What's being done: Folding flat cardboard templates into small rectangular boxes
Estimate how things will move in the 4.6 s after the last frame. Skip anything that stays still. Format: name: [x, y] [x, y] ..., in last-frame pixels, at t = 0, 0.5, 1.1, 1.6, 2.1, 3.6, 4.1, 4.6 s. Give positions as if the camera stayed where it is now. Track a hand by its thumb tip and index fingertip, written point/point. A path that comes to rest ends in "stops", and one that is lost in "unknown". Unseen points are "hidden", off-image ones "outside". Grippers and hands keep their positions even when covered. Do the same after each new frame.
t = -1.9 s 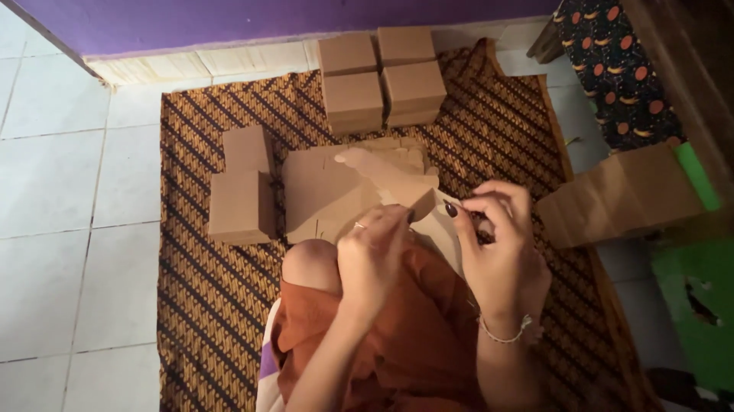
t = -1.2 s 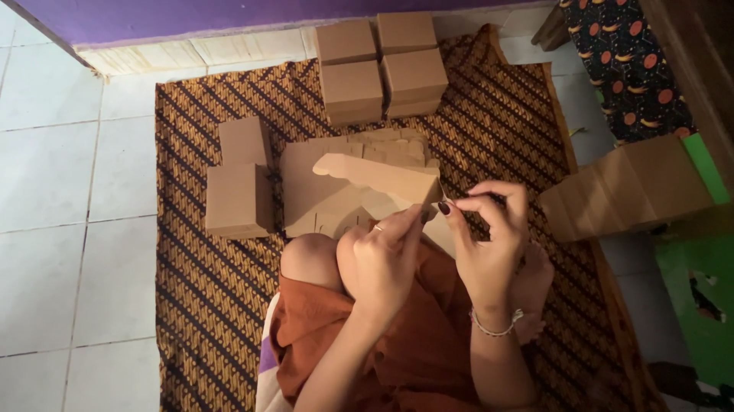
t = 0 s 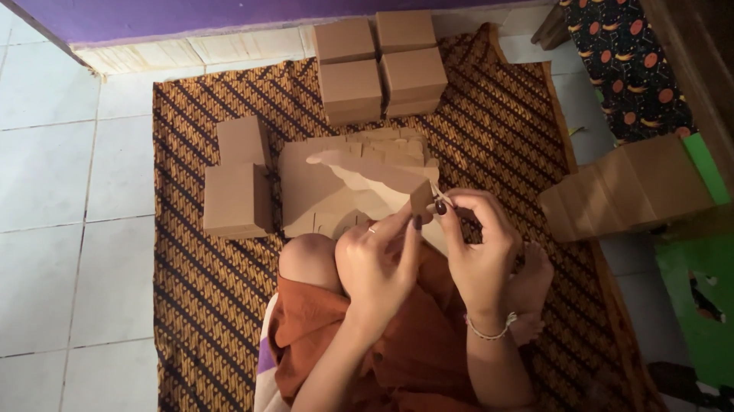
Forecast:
brown cardboard box template: [404, 191] [399, 191] [399, 191] [397, 196] [394, 192] [389, 196] [385, 192] [428, 187]
left hand: [415, 223]/[414, 203] [416, 223]/[414, 201] [417, 232]/[416, 207] [419, 219]/[417, 204] [410, 220]/[405, 208] [412, 238]/[395, 207] [398, 230]/[389, 214] [466, 264]/[468, 248]
right hand: [441, 199]/[441, 205] [437, 198]/[438, 207] [439, 200]/[439, 204] [434, 199]/[434, 203] [427, 211]/[431, 206] [418, 230]/[406, 216] [428, 265]/[424, 227] [465, 216]/[494, 159]

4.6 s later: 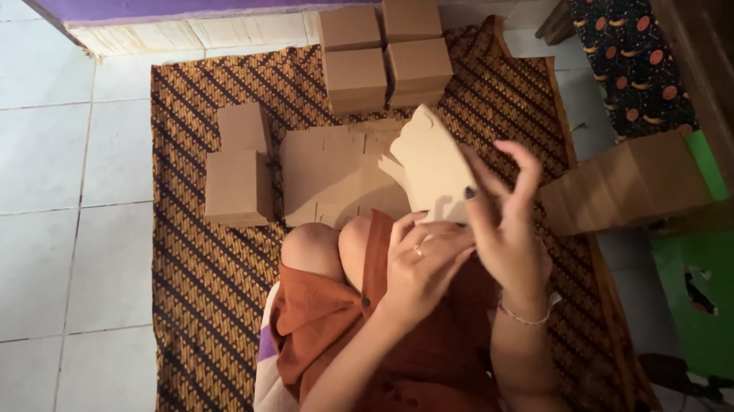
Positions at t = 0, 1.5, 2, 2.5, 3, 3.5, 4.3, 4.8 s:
brown cardboard box template: [434, 174] [407, 191] [392, 175] [392, 174] [389, 176] [385, 174] [380, 174] [374, 174]
left hand: [469, 251]/[471, 236] [414, 216]/[409, 209] [406, 213]/[392, 189] [415, 218]/[399, 187] [409, 221]/[402, 191] stops
right hand: [469, 203]/[501, 146] [445, 212]/[452, 224] [436, 196]/[439, 202] [430, 198]/[435, 206] [427, 199]/[433, 207] [425, 201]/[430, 209] [416, 209]/[437, 216] [414, 216]/[434, 219]

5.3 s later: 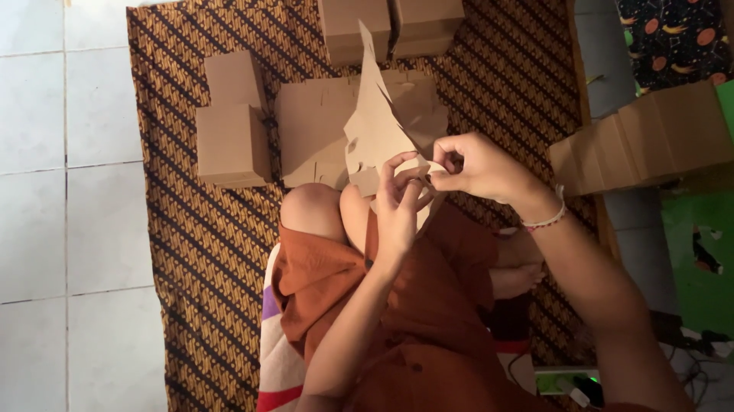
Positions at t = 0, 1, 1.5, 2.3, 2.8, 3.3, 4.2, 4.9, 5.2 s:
brown cardboard box template: [381, 133] [386, 135] [381, 131] [378, 129] [388, 110] [420, 117] [470, 63] [423, 95] [417, 165]
left hand: [418, 186]/[412, 154] [411, 177]/[408, 175] [415, 181]/[416, 184] [413, 188]/[414, 151] [398, 156]/[413, 133] [416, 157]/[408, 126] [431, 223]/[429, 195] [415, 198]/[428, 183] [422, 157]/[425, 119]
right hand: [422, 182]/[445, 180] [425, 175]/[431, 180] [422, 165]/[429, 170] [409, 149]/[415, 154] [412, 181]/[423, 137] [440, 198]/[470, 171] [487, 148]/[466, 132] [466, 123]/[502, 163] [451, 132]/[440, 127]

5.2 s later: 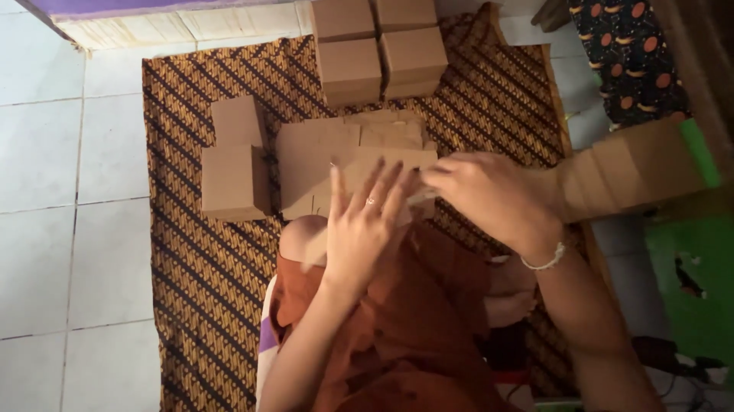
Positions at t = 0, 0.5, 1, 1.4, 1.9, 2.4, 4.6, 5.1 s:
brown cardboard box template: [407, 206] [356, 179] [359, 199] [383, 173] [378, 190] [383, 192] [376, 219] [377, 214]
left hand: [411, 199]/[411, 165] [278, 191]/[278, 185] [302, 222]/[297, 219] [322, 225]/[291, 218] [376, 200]/[378, 215] [386, 195]/[377, 203] [394, 245]/[391, 222] [416, 243]/[412, 227]
right hand: [439, 175]/[429, 170] [532, 155]/[536, 124] [434, 185]/[439, 175] [472, 171]/[472, 171] [456, 200]/[448, 195] [460, 197]/[447, 192] [430, 206]/[431, 201] [432, 200]/[433, 201]

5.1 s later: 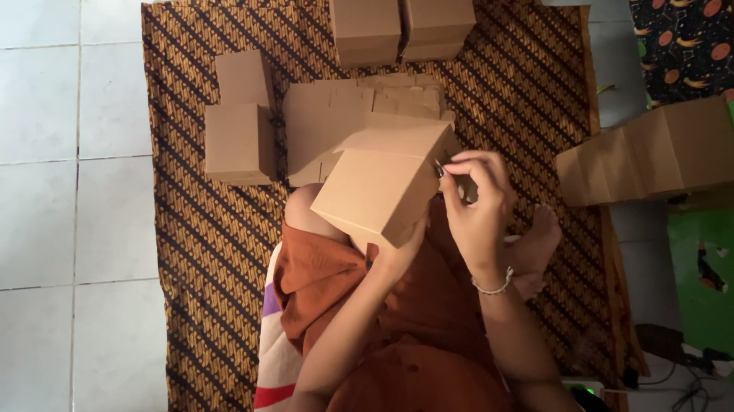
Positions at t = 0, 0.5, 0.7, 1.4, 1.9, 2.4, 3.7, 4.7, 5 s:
brown cardboard box template: [384, 183] [376, 181] [372, 181] [374, 169] [389, 183] [401, 201] [375, 179] [368, 167] [372, 169]
left hand: [422, 214]/[419, 198] [423, 208]/[418, 190] [424, 200]/[415, 185] [386, 174]/[389, 171] [312, 170]/[333, 162] [296, 196]/[318, 176] [411, 187]/[397, 176] [409, 168]/[389, 155] [423, 173]/[406, 180]
right hand: [445, 170]/[446, 171] [432, 187]/[421, 171] [430, 194]/[414, 169] [414, 211]/[395, 180] [403, 257]/[403, 245] [421, 204]/[433, 182] [426, 196]/[427, 180] [425, 179]/[421, 154] [419, 186]/[413, 152]

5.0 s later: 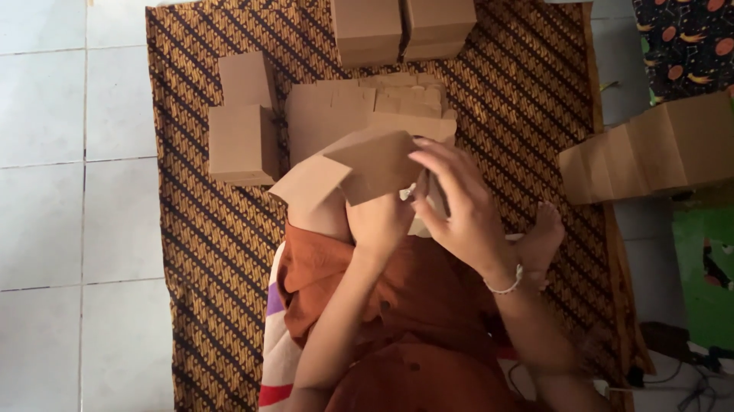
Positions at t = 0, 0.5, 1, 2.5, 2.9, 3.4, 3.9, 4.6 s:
brown cardboard box template: [369, 169] [367, 164] [381, 152] [415, 162] [414, 165] [416, 162] [412, 155] [409, 153]
left hand: [421, 173]/[404, 180] [427, 211]/[411, 211] [436, 199]/[425, 190] [431, 163]/[438, 175] [433, 164]/[437, 171] [438, 176]/[439, 167] [429, 171]/[430, 163] [429, 168]/[428, 153]
right hand: [416, 186]/[409, 152] [387, 187]/[393, 174] [401, 125]/[399, 123] [448, 139]/[446, 133] [445, 148]/[458, 153] [449, 147]/[459, 152] [449, 142]/[459, 149] [444, 139]/[454, 145]

